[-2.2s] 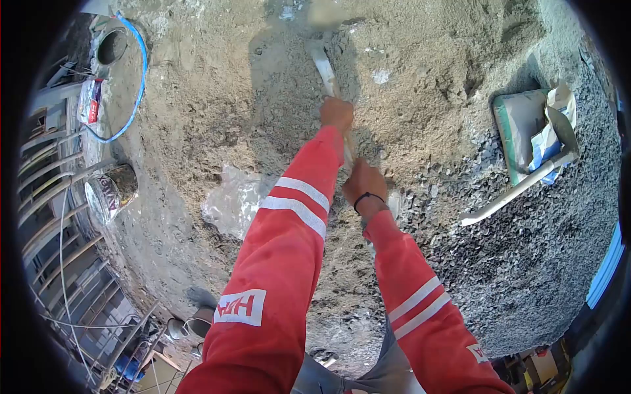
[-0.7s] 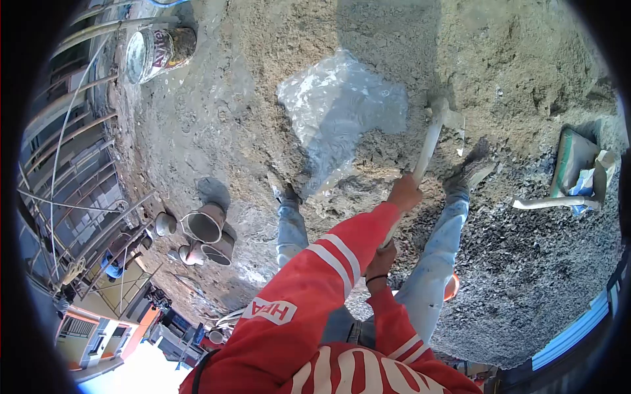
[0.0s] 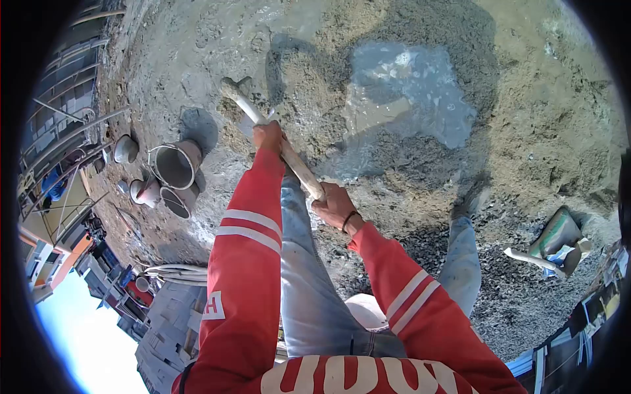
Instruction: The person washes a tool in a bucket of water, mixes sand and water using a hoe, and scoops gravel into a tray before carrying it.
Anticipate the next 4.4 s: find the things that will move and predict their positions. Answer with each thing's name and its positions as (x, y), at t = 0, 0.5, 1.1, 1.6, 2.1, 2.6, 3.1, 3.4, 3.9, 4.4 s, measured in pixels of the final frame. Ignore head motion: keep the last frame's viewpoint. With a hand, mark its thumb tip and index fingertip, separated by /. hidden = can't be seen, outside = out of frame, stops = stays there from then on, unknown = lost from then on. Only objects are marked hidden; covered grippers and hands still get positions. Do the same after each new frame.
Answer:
wooden-handled hoe with cement-caked head: (266, 128) (336, 195) (327, 138) (396, 36) (480, 115) (499, 150) (475, 177) (462, 182) (509, 98) (419, 9)
left hand: (277, 121)/(278, 126) (366, 202)/(359, 204) (341, 142)/(333, 145) (403, 32)/(402, 37) (489, 147)/(485, 138) (493, 173)/(490, 165) (468, 190)/(465, 179) (451, 212)/(454, 196) (507, 104)/(503, 106) (435, 23)/(427, 20)
right hand: (314, 203)/(317, 192) (412, 274)/(411, 260) (366, 239)/(369, 231) (456, 110)/(456, 97) (445, 217)/(459, 207) (448, 222)/(456, 217) (424, 227)/(428, 223) (392, 258)/(401, 254) (485, 150)/(489, 148) (416, 105)/(428, 93)

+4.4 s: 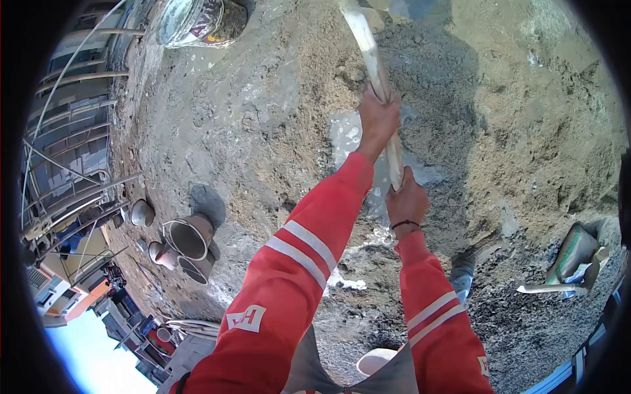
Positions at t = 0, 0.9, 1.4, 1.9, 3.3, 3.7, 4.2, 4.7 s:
wooden-handled hoe with cement-caked head: (379, 79) (312, 144) (356, 188) (382, 115) (332, 257) (365, 290) (320, 244) (390, 254)
left hand: (397, 92)/(388, 90) (355, 146)/(353, 155) (403, 187)/(403, 191) (395, 120)/(394, 125) (335, 237)/(335, 240) (377, 283)/(376, 285) (316, 219)/(315, 222) (402, 242)/(401, 248)
right hand: (392, 187)/(403, 171) (417, 201)/(413, 189) (463, 224)/(458, 216) (411, 192)/(414, 184) (372, 317)/(375, 309) (454, 318)/(452, 306) (367, 313)/(372, 299) (455, 314)/(457, 300)

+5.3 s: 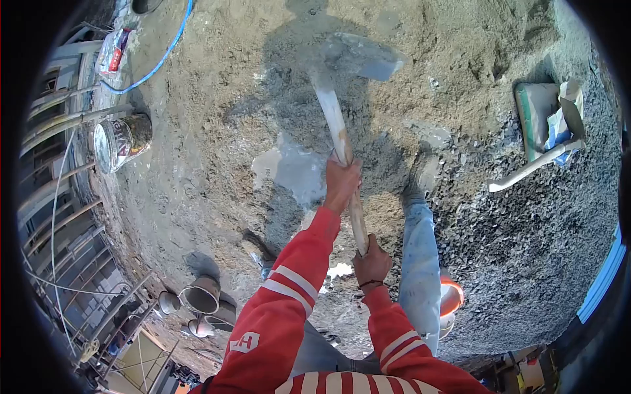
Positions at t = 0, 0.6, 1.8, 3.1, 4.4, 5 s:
wooden-handled hoe with cement-caked head: (341, 143) (335, 198) (251, 257) (260, 270) (440, 45) (430, 120)
left hand: (359, 156)/(352, 157) (342, 218)/(333, 206) (235, 237)/(237, 240) (244, 263)/(245, 267) (324, 223)/(319, 212) (295, 265)/(294, 260)
right hand: (356, 253)/(365, 238) (297, 286)/(310, 278) (334, 315)/(332, 304) (319, 228)/(325, 222) (402, 37)/(413, 51) (407, 131)/(411, 136)

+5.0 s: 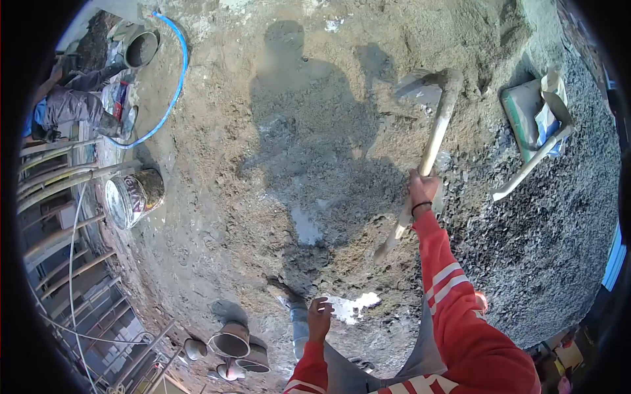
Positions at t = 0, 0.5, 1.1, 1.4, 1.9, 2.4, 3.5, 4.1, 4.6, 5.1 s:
wooden-handled hoe with cement-caked head: (431, 153) (571, 212) (485, 354) (473, 356) (482, 340) (512, 353) hidden (522, 357) (511, 350) hidden
right hand: (413, 167)/(416, 171) (567, 232)/(562, 231) (481, 366)/(478, 364) (463, 369)/(460, 369) (476, 344)/(471, 345) (508, 357)/(503, 359) (504, 359)/(502, 362) (525, 354)/(523, 356) (526, 340)/(517, 342) (517, 364)/(512, 368)

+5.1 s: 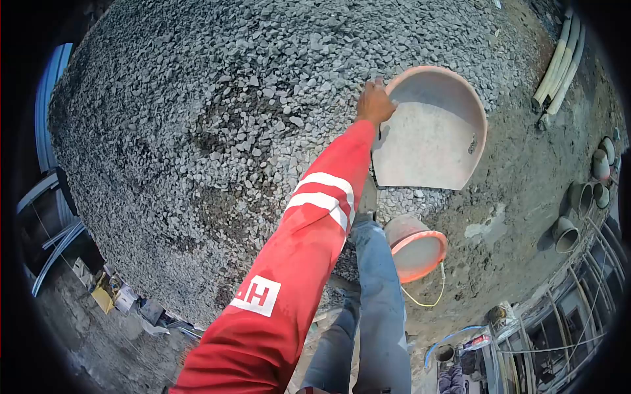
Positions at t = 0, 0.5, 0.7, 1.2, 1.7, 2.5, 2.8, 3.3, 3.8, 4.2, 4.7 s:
wooden-handled hoe with cement-caked head: hidden hidden hidden (137, 220) hidden (102, 113) (134, 172) hidden (107, 73) (125, 118) (141, 144)
pale pink plastic scoop tray: (430, 130) (270, 131) (177, 137) (185, 167) stops
left hand: (391, 96)/(378, 77) (221, 222)/(212, 214) (178, 204)/(184, 199) (99, 294)/(112, 270) unknown
right hand: (401, 385)/(409, 387) (421, 388)/(432, 390) (433, 383)/(446, 386) (140, 345)/(152, 371) unknown

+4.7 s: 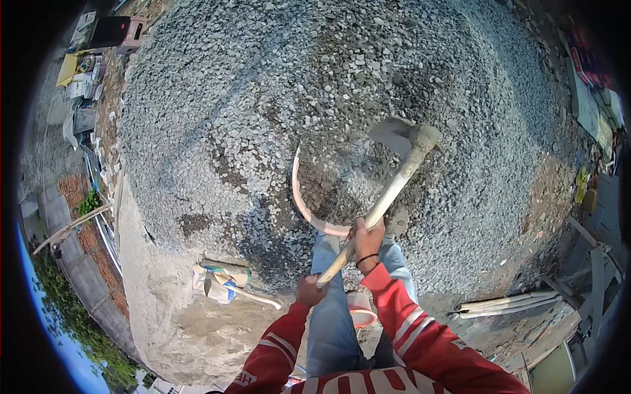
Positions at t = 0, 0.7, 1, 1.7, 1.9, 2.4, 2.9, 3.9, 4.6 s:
wooden-handled hoe with cement-caked head: (384, 203) (423, 157) (402, 188) (422, 193) (409, 146) (336, 240) (394, 155) (387, 170) (387, 170)
pale pink plastic scoop tray: (340, 187) (340, 187) (340, 187) (340, 187) (340, 187) (340, 187) (337, 197) (354, 215) (359, 218)
left hand: (331, 282)/(325, 276) (394, 205)/(386, 197) (348, 246)/(344, 239) (357, 248)/(351, 238) (369, 198)/(364, 190) (303, 294)/(297, 284) (302, 206)/(294, 204) (309, 214)/(315, 220) (312, 222)/(320, 233)
right hand: (358, 215)/(367, 214) (438, 130)/(437, 132) (397, 178)/(398, 180) (403, 188)/(405, 193) (415, 118)/(416, 124) (325, 241)/(330, 241) (420, 195)/(425, 193) (401, 212)/(397, 219) (385, 217)/(380, 222)

